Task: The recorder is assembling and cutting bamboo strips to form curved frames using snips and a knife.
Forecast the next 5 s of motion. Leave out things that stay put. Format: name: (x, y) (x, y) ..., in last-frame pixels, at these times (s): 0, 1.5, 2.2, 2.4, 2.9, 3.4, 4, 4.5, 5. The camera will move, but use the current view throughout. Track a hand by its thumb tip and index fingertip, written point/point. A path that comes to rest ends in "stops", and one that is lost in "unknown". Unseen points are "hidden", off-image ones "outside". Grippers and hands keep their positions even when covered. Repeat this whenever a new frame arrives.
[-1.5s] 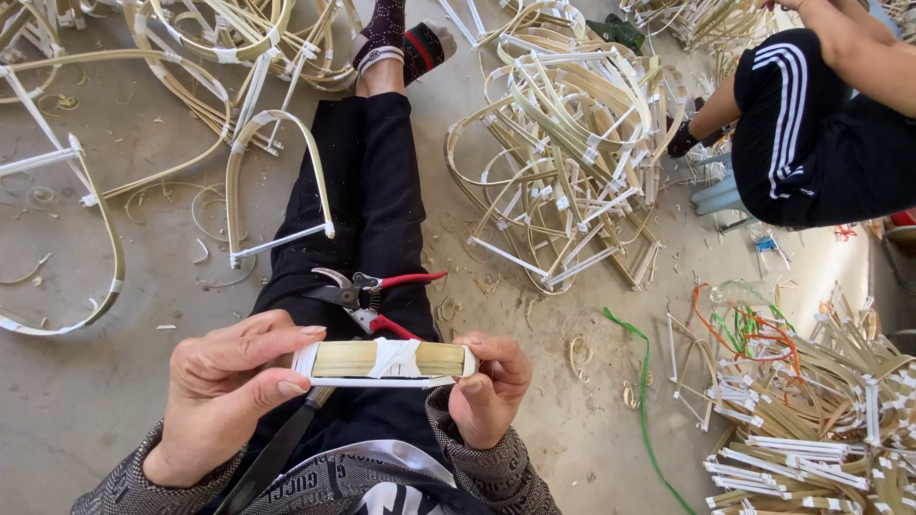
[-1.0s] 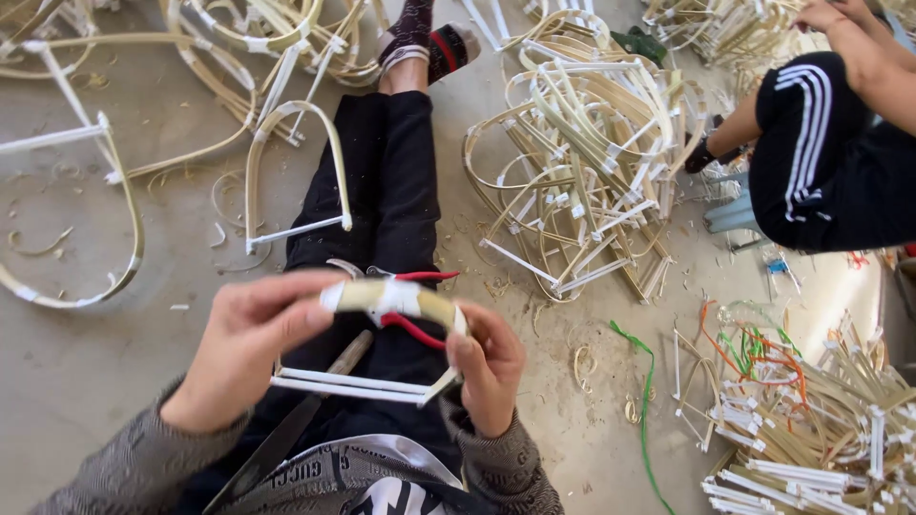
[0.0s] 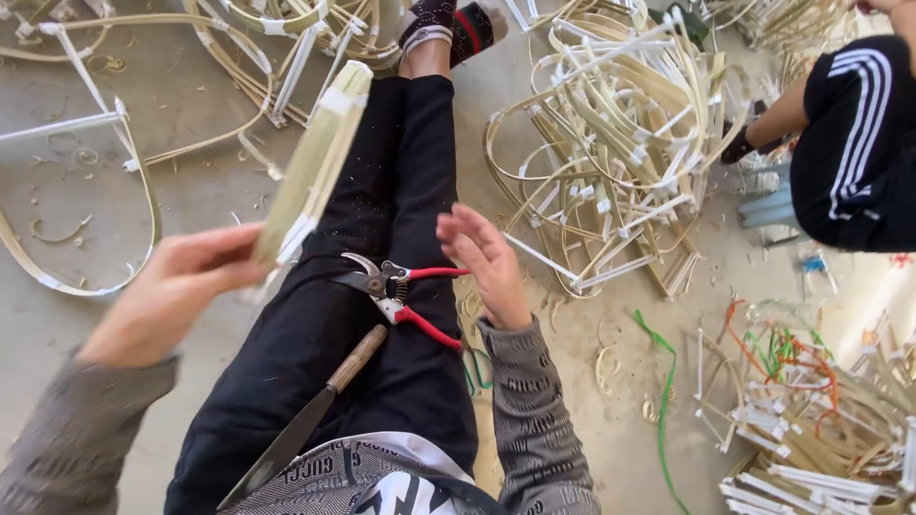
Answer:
curved bamboo frame with white crossbar: (312, 175) (367, 352) (374, 363) (373, 367) (371, 361) (373, 367) (347, 370) (357, 343) (315, 239)
left hand: (258, 271)/(277, 232) (293, 359)/(307, 319) (309, 375)/(321, 336) (309, 380)/(323, 341) (306, 372)/(310, 341) (308, 381)/(307, 350) (323, 419)/(333, 401) (338, 404)/(342, 386) (132, 277)/(158, 295)
right hand: (462, 236)/(458, 206) (449, 371)/(449, 342) (460, 375)/(455, 344) (459, 382)/(454, 351) (460, 371)/(452, 340) (460, 383)/(456, 352) (415, 419)/(400, 389) (384, 418)/(399, 402) (494, 284)/(467, 280)

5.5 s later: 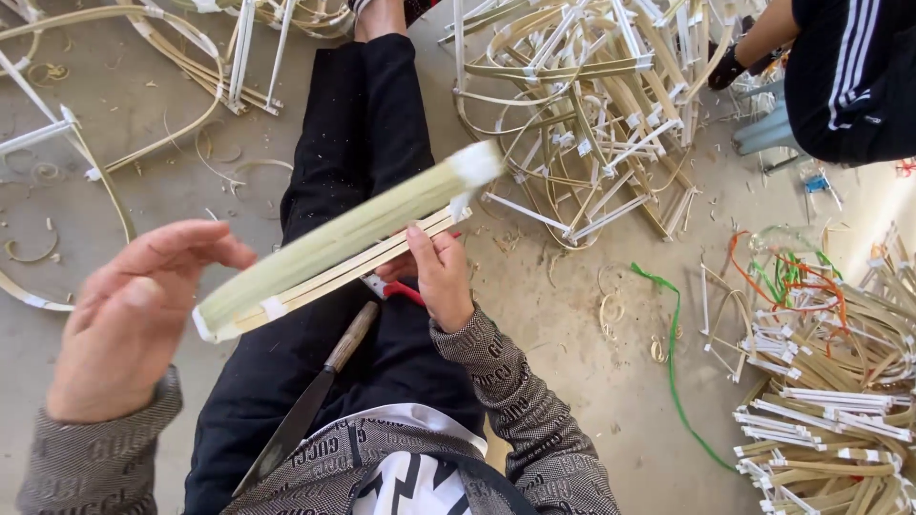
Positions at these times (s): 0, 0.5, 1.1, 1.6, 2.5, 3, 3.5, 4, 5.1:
curved bamboo frame with white crossbar: (351, 243) (291, 271) (294, 412) (305, 422) (303, 410) (305, 431) (308, 434) (305, 430) (221, 331)
red-handled pruning snips: (389, 286) (389, 286) (389, 286) (389, 286) (389, 286) (389, 286) (389, 286) (389, 286) (378, 268)
left hand: (171, 283)/(214, 237) (166, 178)/(162, 139) (309, 271)/(329, 245) (343, 295)/(359, 266) (326, 275)/(333, 231) (350, 297)/(365, 268) (349, 302)/(358, 270) (345, 301)/(358, 270) (256, 280)/(259, 236)
right hand: (415, 228)/(392, 239) (376, 306)/(368, 295) (335, 281)/(349, 219) (348, 278)/(362, 244) (340, 295)/(328, 284) (347, 296)/(368, 248) (356, 282)/(373, 258) (350, 283)/(367, 245) (379, 311)/(380, 232)

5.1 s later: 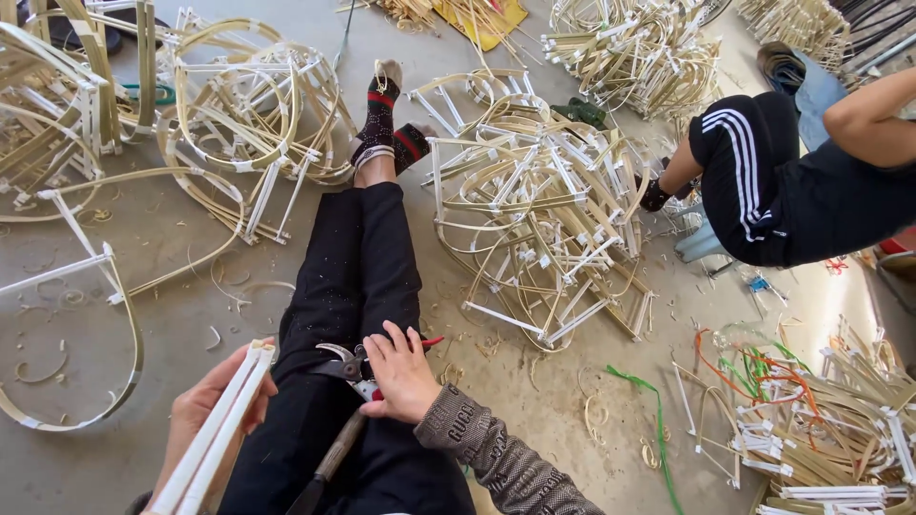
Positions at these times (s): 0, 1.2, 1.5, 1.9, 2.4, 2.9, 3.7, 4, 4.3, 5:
curved bamboo frame with white crossbar: (215, 436) (309, 495) (286, 483) (255, 384) (532, 213) (539, 195) hidden hidden hidden hidden
curved bamboo frame with white crossbar: (64, 340) (64, 340) (64, 340) (64, 340) (64, 340) (75, 316) (339, 211) (337, 259) (337, 285) (168, 325)
red-handled pruning snips: (365, 369) (366, 360) (363, 342) (345, 362) stops
left hand: (256, 382)/(262, 343) (311, 385)/(328, 360) (301, 379)/(320, 350) (184, 306)/(190, 281) (121, 339)/(80, 315) (149, 359)/(142, 356) (251, 333)/(264, 282) (277, 319)/(283, 273) (320, 336)/(317, 295) (116, 343)/(140, 356)
right hand: (364, 415)/(367, 337) (381, 377)/(376, 325) (364, 375)/(382, 312) (347, 424)/(328, 382) (538, 285)/(537, 253) (353, 379)/(340, 360) (416, 295)/(399, 276) (441, 284)/(421, 301) (456, 286)/(436, 303) (502, 261)/(500, 263)

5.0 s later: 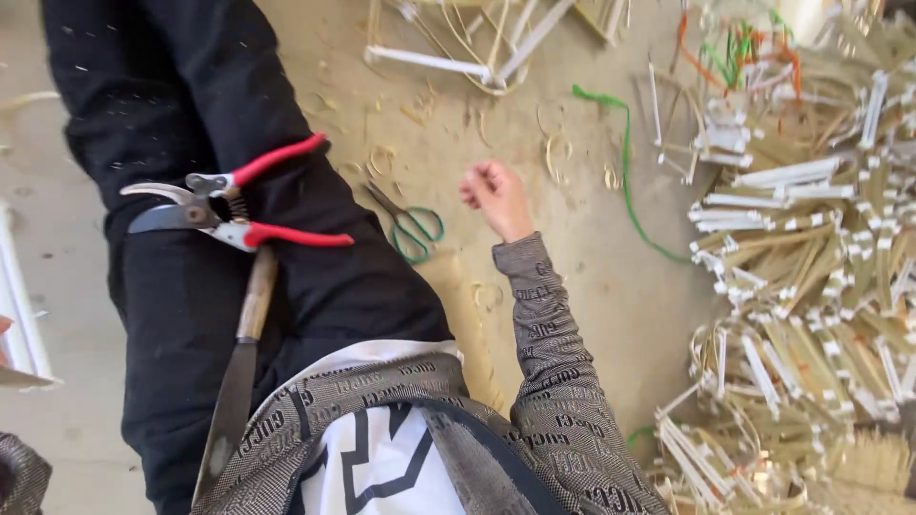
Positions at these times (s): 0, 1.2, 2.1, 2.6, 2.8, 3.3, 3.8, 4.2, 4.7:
curved bamboo frame with white crossbar: (21, 322) (75, 336) (127, 363) (150, 360) (132, 364) (128, 368) (137, 367) outside (129, 375)
wooden-handled knife: (238, 365) (353, 341) (350, 430) (363, 416) (339, 435) (362, 425) (357, 425) (373, 426) (353, 447)
left hand: (16, 325)/(58, 331) (182, 381)/(186, 343) (266, 417)/(276, 369) (278, 411)/(286, 385) (278, 416)/(290, 380) (289, 420)/(281, 368) (298, 438)/(280, 365) (192, 391)/(196, 345) (248, 394)/(254, 341)
right hand: (471, 174)/(468, 175) (328, 330)/(305, 295) (295, 402)/(278, 343) (310, 378)/(286, 371) (289, 405)/(265, 361) (318, 388)/(306, 352) (309, 389)/(292, 356) (329, 394)/(302, 395) (299, 406)/(273, 402)

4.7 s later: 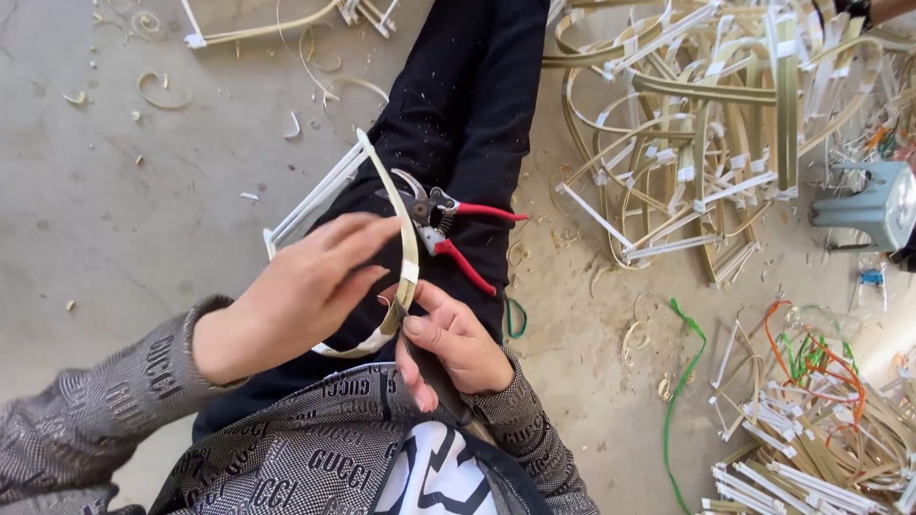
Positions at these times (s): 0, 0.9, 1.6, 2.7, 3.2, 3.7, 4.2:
curved bamboo frame with white crossbar: (351, 243) (339, 262) (341, 263) (338, 259) (321, 222) (410, 288) (399, 258)
wooden-handled knife: (437, 379) (405, 392) (402, 382) (403, 359) (442, 318) (468, 403) (468, 403)
left hand: (378, 285)/(409, 239) (351, 360)/(352, 346) (358, 369)/(348, 354) (362, 379)/(358, 333) (305, 295)/(297, 237) (384, 322)/(437, 247) (345, 244)/(364, 202)
right hand: (411, 318)/(381, 297) (373, 354)/(348, 334) (384, 344)/(359, 345) (381, 373)/(411, 303) (430, 314)/(436, 264) (448, 290)/(453, 254) (488, 276)/(488, 245)

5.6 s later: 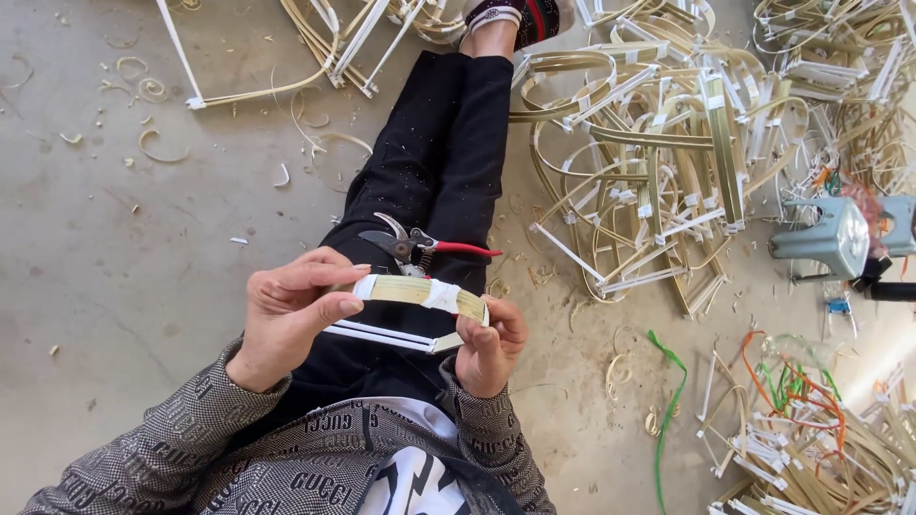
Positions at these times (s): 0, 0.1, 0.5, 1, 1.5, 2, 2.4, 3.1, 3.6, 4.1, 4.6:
curved bamboo frame with white crossbar: (408, 309) (410, 309) (410, 307) (422, 312) (488, 237) (491, 217) (493, 195) (460, 260) (340, 302) (288, 397) (335, 430)
red-handled pruning snips: (418, 252) (418, 252) (418, 252) (418, 252) (418, 252) (418, 252) (418, 252) (418, 252) (418, 252) (431, 264) (452, 296)
left hand: (357, 304)/(362, 272) (359, 305)/(364, 272) (363, 303)/(370, 271) (414, 456)/(425, 426) (394, 337)/(418, 308) (401, 286)/(403, 239) (412, 370)/(440, 358) (381, 205)/(394, 169) (347, 185)/(364, 165) (361, 268)/(387, 245) (400, 299)/(419, 276)
right hand: (487, 332)/(484, 302) (485, 331)/(484, 302) (479, 329)/(480, 302) (537, 286)/(466, 269) (558, 287)/(553, 243) (525, 315)/(539, 271) (498, 302)/(518, 273) (463, 382)/(489, 342) (382, 426)/(392, 337) (438, 289)/(444, 235) (459, 306)/(466, 271)

